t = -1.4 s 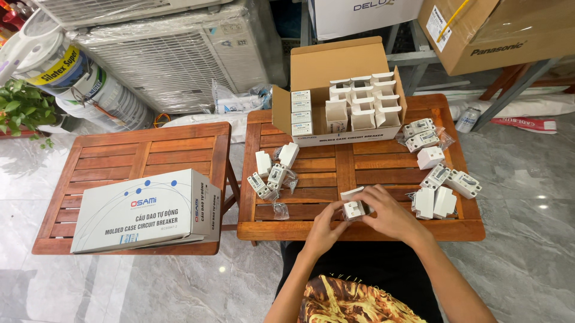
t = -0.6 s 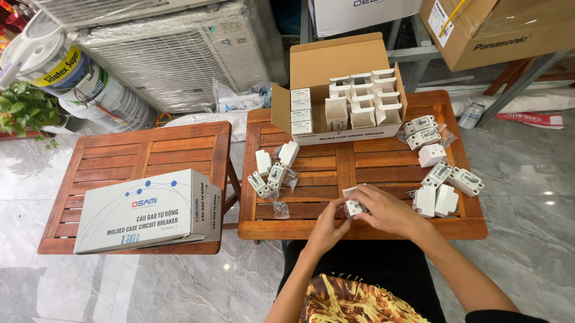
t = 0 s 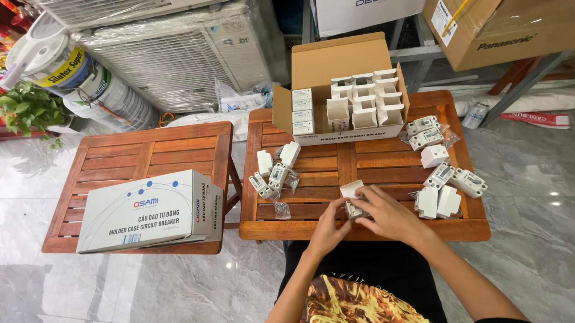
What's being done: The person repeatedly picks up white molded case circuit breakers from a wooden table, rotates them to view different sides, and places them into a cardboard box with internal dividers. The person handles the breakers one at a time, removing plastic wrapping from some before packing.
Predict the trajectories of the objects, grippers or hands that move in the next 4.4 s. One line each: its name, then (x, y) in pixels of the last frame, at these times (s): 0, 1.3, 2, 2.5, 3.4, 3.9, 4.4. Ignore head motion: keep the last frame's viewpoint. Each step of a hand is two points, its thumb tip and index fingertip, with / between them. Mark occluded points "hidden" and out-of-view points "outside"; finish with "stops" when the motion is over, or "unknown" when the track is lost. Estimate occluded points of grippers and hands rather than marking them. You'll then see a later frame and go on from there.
small clear bag of screws: (292, 181) (313, 193) (358, 212) (355, 212) (356, 212) (361, 211) hidden
left hand: (352, 223)/(348, 199) (315, 201)/(306, 196) (359, 221)/(356, 215) (353, 219)/(352, 218) (355, 220)/(353, 203) (354, 220)/(354, 204) (355, 218)/(355, 210)
right hand: (356, 221)/(355, 207) (368, 209)/(369, 198) (361, 200)/(361, 187) (361, 222)/(353, 218) (367, 205)/(370, 205) (365, 214)/(369, 205) (364, 218)/(361, 213)

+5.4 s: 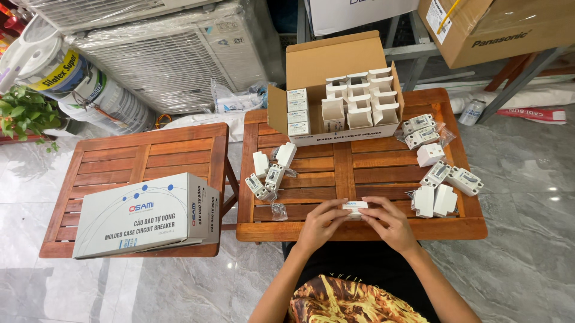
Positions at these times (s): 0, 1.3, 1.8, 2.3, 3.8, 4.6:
small white breaker box: (355, 209) (331, 164) (310, 86) (316, 95) (310, 84) (313, 95)
left hand: (348, 215)/(351, 212) (331, 178)/(318, 160) (322, 145)/(308, 127) (320, 148)/(309, 127) (314, 95)/(305, 87) (312, 111)/(300, 98)
right hand: (361, 215)/(357, 209) (335, 176)/(332, 150) (313, 91)/(308, 73) (317, 99)/(314, 84) (311, 95)/(305, 76) (314, 101)/(315, 85)

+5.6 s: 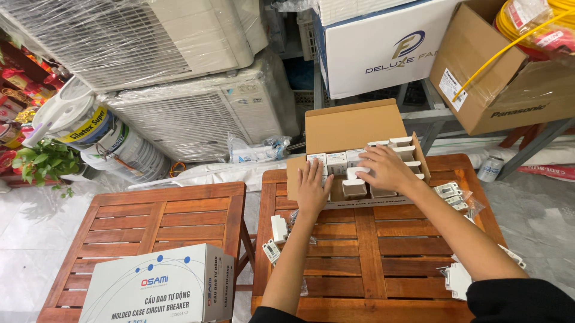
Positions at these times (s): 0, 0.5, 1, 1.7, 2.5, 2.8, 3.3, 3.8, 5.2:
white circuit breaker: (294, 244) (294, 244) (294, 244) (291, 243) (356, 294) (364, 302) (368, 295) (362, 287) (378, 288)
left hand: (334, 175)/(322, 161) (333, 175)/(321, 161) (309, 184)/(305, 169) (295, 298)/(292, 286) (349, 295)/(361, 273) (356, 300)/(367, 279) (355, 288)/(371, 280) (350, 282)/(363, 274) (367, 301)/(364, 268)
right hand: (355, 174)/(359, 168) (361, 182)/(357, 178) (359, 184)/(354, 171) (287, 247)/(290, 244) (361, 319)/(370, 286) outside/(370, 297) (375, 299)/(370, 284) (368, 304)/(362, 277) (399, 301)/(392, 274)

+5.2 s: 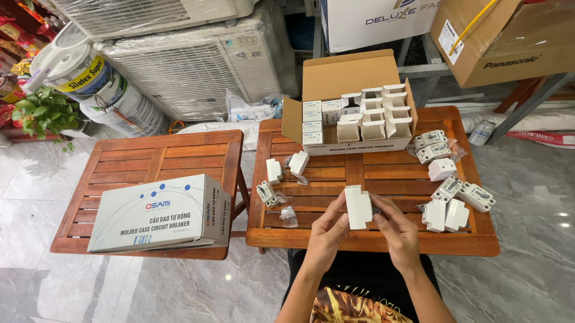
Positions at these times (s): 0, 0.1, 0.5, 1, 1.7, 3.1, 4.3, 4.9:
left hand: (347, 217)/(347, 192) (348, 217)/(347, 192) (346, 218)/(345, 195) (357, 227)/(347, 195) (361, 228)/(351, 199) (367, 232)/(353, 201) (367, 228)/(357, 199) (363, 227)/(352, 196)
right hand: (376, 219)/(372, 198) (375, 218)/(370, 198) (372, 219)/(369, 200) (375, 218)/(374, 198) (375, 219)/(370, 195) (378, 215)/(363, 204) (378, 211)/(359, 206) (377, 211)/(360, 201)

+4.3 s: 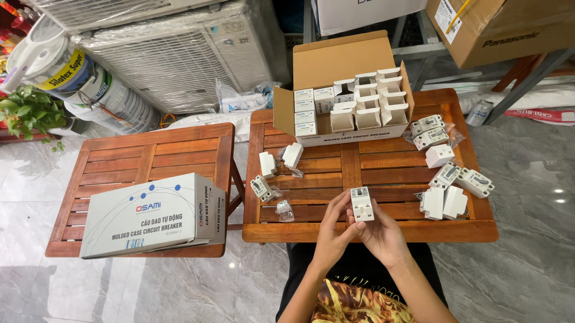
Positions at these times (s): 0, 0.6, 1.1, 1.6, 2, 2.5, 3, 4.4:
white circuit breaker: (361, 205) (363, 204) (365, 211) (362, 207) (385, 203) (395, 204) (364, 194) (348, 206)
small white breaker box: (341, 119) (341, 119) (341, 119) (341, 119) (341, 119) (344, 116) (351, 209) (349, 203)
left hand: (362, 222)/(352, 192) (358, 222)/(346, 189) (363, 232)/(356, 198) (355, 223)/(349, 196) (345, 164)/(341, 153) (330, 115)/(328, 122) (342, 196)/(340, 205) (337, 208)/(336, 214)
right hand: (374, 202)/(354, 198) (373, 203)/(355, 193) (377, 206)/(368, 197) (377, 219)/(363, 198) (383, 210)/(386, 193) (398, 212)/(404, 196) (371, 204)/(372, 186) (353, 220)/(350, 201)

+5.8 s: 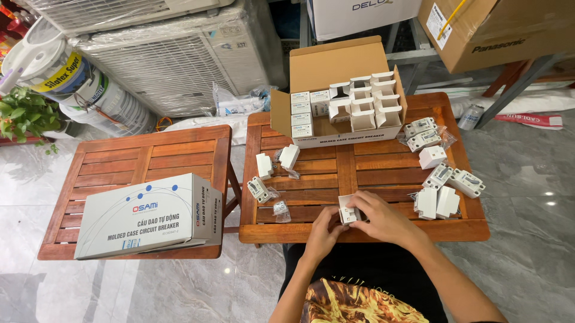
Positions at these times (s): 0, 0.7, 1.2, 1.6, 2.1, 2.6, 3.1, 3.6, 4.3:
small clear bag of screws: (280, 208) (280, 208) (280, 208) (280, 208) (280, 208) (277, 209) (322, 193) (349, 202) (358, 203)
left hand: (348, 225)/(344, 210) (350, 224)/(347, 209) (350, 223)/(348, 208) (348, 222)/(346, 207) (342, 222)/(340, 201) (277, 210)/(276, 209) (318, 189)/(318, 185) (342, 203)/(331, 175) (354, 204)/(350, 191)
right hand: (352, 226)/(352, 211) (354, 224)/(355, 209) (358, 222)/(357, 208) (355, 224)/(352, 209) (354, 226)/(353, 214) (352, 221)/(351, 208) (343, 202)/(341, 181) (354, 199)/(350, 192) (366, 204)/(365, 190)

